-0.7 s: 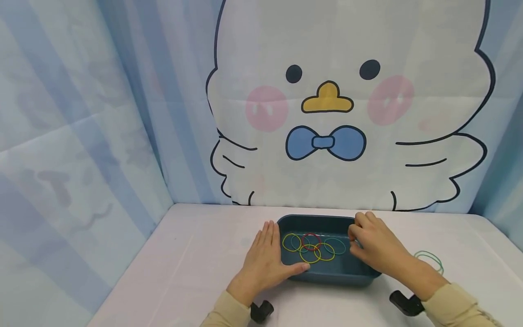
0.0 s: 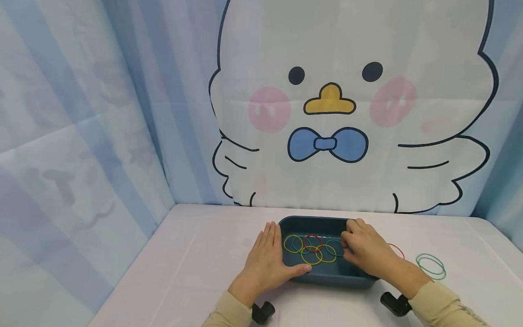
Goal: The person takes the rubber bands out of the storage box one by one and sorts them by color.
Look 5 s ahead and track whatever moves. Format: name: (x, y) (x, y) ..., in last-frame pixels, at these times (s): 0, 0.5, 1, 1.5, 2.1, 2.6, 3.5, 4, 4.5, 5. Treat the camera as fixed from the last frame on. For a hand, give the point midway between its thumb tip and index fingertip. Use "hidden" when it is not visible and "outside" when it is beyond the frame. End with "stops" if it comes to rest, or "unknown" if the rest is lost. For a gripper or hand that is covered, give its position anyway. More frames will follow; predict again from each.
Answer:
green rubber band: (336, 248) (336, 248) (334, 248) (334, 247) (337, 248) (342, 248) (355, 243) (361, 240) (368, 235) (386, 233)
right hand: (346, 249) (342, 252) (344, 254) (343, 251) (349, 248) (350, 243) (366, 238) (371, 235) (379, 232) (397, 231)

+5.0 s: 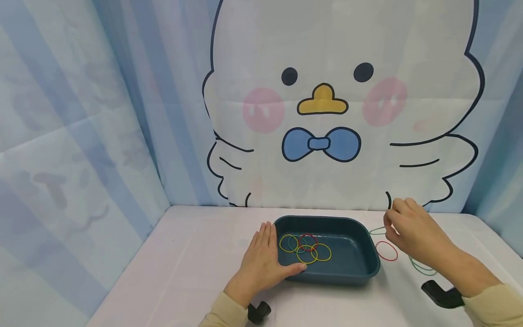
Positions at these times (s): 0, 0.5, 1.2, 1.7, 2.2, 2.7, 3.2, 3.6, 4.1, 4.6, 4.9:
green rubber band: (378, 231) (395, 235) (413, 247) (419, 248) (419, 259) stops
right hand: (389, 229) (406, 233) (424, 246) (430, 249) (427, 262) (420, 255) (408, 248) (396, 241) (378, 238) (360, 237) (350, 241)

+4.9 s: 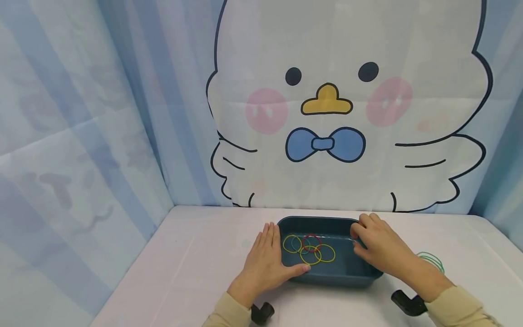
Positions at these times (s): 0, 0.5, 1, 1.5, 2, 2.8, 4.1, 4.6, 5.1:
yellow rubber band: (325, 253) (325, 253) (325, 253) (325, 253) (325, 253) (324, 254) (345, 248) (353, 243) (363, 238)
right hand: (355, 242) (342, 246) (334, 249) (334, 253) (335, 255) (336, 252) (350, 245) (359, 241) (371, 237)

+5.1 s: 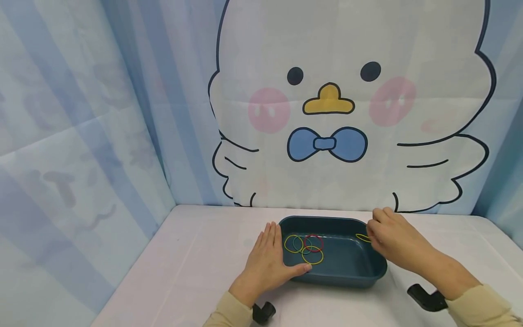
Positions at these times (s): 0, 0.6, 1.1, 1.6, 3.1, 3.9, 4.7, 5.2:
yellow rubber band: (364, 238) (376, 235) (394, 242) (398, 252) (396, 276) (397, 285) stops
right hand: (372, 237) (389, 237) (400, 242) (406, 256) (402, 282) (401, 277) (393, 260) (376, 252)

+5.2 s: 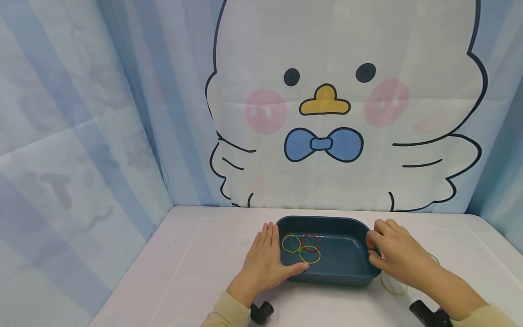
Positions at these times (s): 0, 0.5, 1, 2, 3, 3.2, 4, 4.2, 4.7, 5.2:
right hand: (372, 251) (359, 248) (353, 246) (342, 246) (322, 247) (319, 248) (315, 249) (315, 248) stops

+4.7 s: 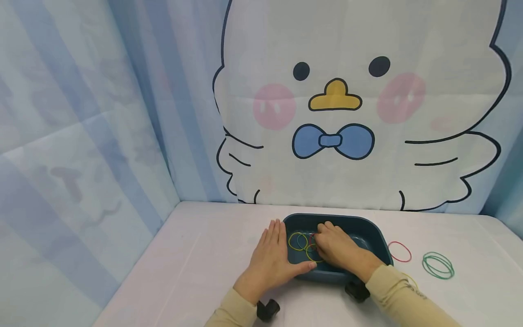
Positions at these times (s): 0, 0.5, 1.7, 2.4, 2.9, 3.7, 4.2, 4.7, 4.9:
red rubber band: (313, 240) (313, 239) (320, 236) (328, 234) (341, 233) (360, 230) (371, 227) (385, 226) (385, 225)
right hand: (321, 247) (320, 244) (329, 236) (339, 234) (349, 233) (367, 231) (379, 230) (391, 228) (396, 228)

